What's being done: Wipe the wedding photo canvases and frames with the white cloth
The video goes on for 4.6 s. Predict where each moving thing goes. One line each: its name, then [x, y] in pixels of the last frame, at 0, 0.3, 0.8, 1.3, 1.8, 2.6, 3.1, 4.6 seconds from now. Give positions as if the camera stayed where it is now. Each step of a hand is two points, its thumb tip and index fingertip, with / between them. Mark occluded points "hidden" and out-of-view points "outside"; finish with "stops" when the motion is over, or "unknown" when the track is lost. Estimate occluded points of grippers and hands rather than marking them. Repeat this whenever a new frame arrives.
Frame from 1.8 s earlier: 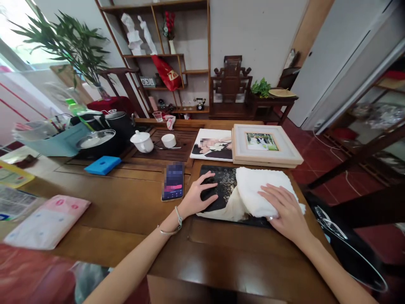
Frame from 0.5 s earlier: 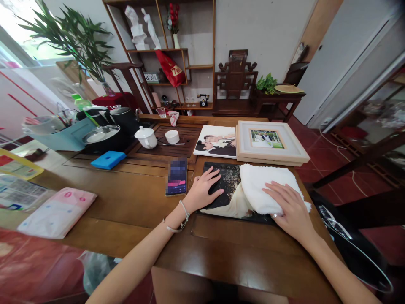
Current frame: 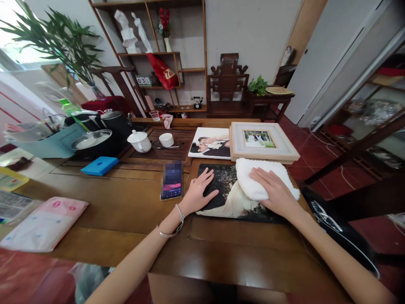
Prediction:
folded white cloth: [265, 180] [262, 185] [266, 184] [268, 209] [258, 176] [242, 178] [237, 205] [243, 176]
left hand: [217, 191]/[218, 175] [213, 186]/[217, 174] [214, 187]/[216, 173] [213, 187]/[217, 173] [213, 186]/[216, 174] [205, 182]/[215, 174] [205, 182]/[215, 175] [214, 191]/[215, 176]
right hand: [264, 194]/[250, 177] [264, 200]/[246, 180] [269, 201]/[250, 182] [274, 234]/[249, 206] [256, 191]/[242, 173] [233, 192]/[226, 175] [225, 227]/[219, 202] [237, 189]/[229, 174]

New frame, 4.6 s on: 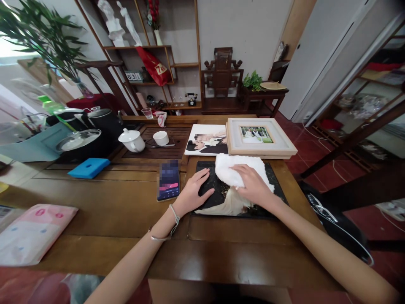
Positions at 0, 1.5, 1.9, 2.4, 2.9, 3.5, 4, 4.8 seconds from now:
folded white cloth: [242, 172] [254, 178] [248, 182] [260, 221] [272, 177] [268, 178] [257, 211] [236, 208]
right hand: [236, 187]/[227, 171] [250, 196]/[235, 177] [255, 201]/[233, 186] [272, 247]/[241, 223] [273, 193]/[257, 173] [268, 186]/[252, 168] [269, 237]/[236, 213] [226, 236]/[214, 208]

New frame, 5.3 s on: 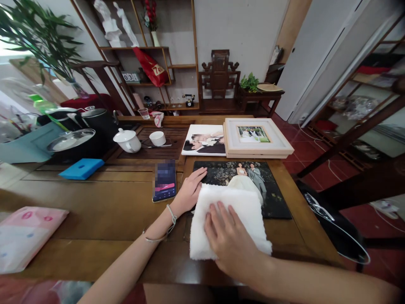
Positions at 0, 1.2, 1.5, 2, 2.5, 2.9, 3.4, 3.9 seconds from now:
folded white cloth: [228, 221] [252, 175] [237, 204] [252, 176] [248, 177] [251, 194] [258, 173] [238, 195]
right hand: [213, 248]/[203, 218] [248, 188]/[236, 170] [242, 227]/[217, 207] [247, 195]/[232, 176] [248, 193]/[230, 176] [254, 215]/[230, 195] [259, 186]/[240, 170] [243, 216]/[220, 197]

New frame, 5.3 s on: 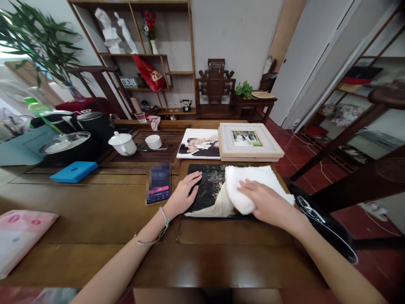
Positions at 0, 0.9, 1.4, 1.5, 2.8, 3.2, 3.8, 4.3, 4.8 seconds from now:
folded white cloth: [255, 188] [232, 214] [234, 202] [223, 212] [235, 185] [229, 182] [229, 208] [245, 180] [250, 175]
right hand: [259, 205]/[237, 191] [228, 238]/[211, 211] [219, 220]/[209, 202] [207, 231]/[199, 211] [230, 205]/[217, 188] [222, 200]/[210, 181] [230, 233]/[207, 209] [246, 198]/[227, 179] [252, 189]/[234, 173]

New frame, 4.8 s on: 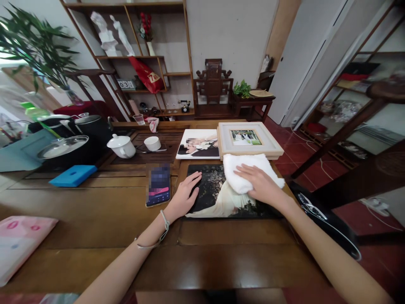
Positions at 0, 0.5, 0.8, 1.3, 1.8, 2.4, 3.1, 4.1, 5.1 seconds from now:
folded white cloth: [251, 174] [264, 209] [254, 175] [260, 201] [257, 177] [258, 183] [259, 182] [244, 191] [240, 198]
right hand: [253, 188]/[234, 172] [278, 232]/[243, 212] [254, 191]/[236, 174] [268, 224]/[241, 204] [261, 195]/[240, 175] [260, 201]/[241, 179] [260, 198]/[242, 178] [246, 214]/[225, 189] [231, 218]/[220, 196]

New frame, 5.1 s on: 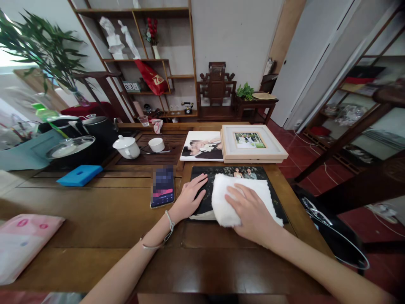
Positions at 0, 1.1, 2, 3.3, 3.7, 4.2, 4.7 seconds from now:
folded white cloth: [244, 201] [255, 207] [216, 174] [231, 224] [238, 181] [246, 212] [246, 175]
right hand: [235, 222]/[224, 199] [251, 229]/[232, 202] [200, 170]/[204, 171] [212, 255]/[204, 216] [233, 198]/[219, 178] [254, 240]/[221, 210] [245, 190]/[227, 171]

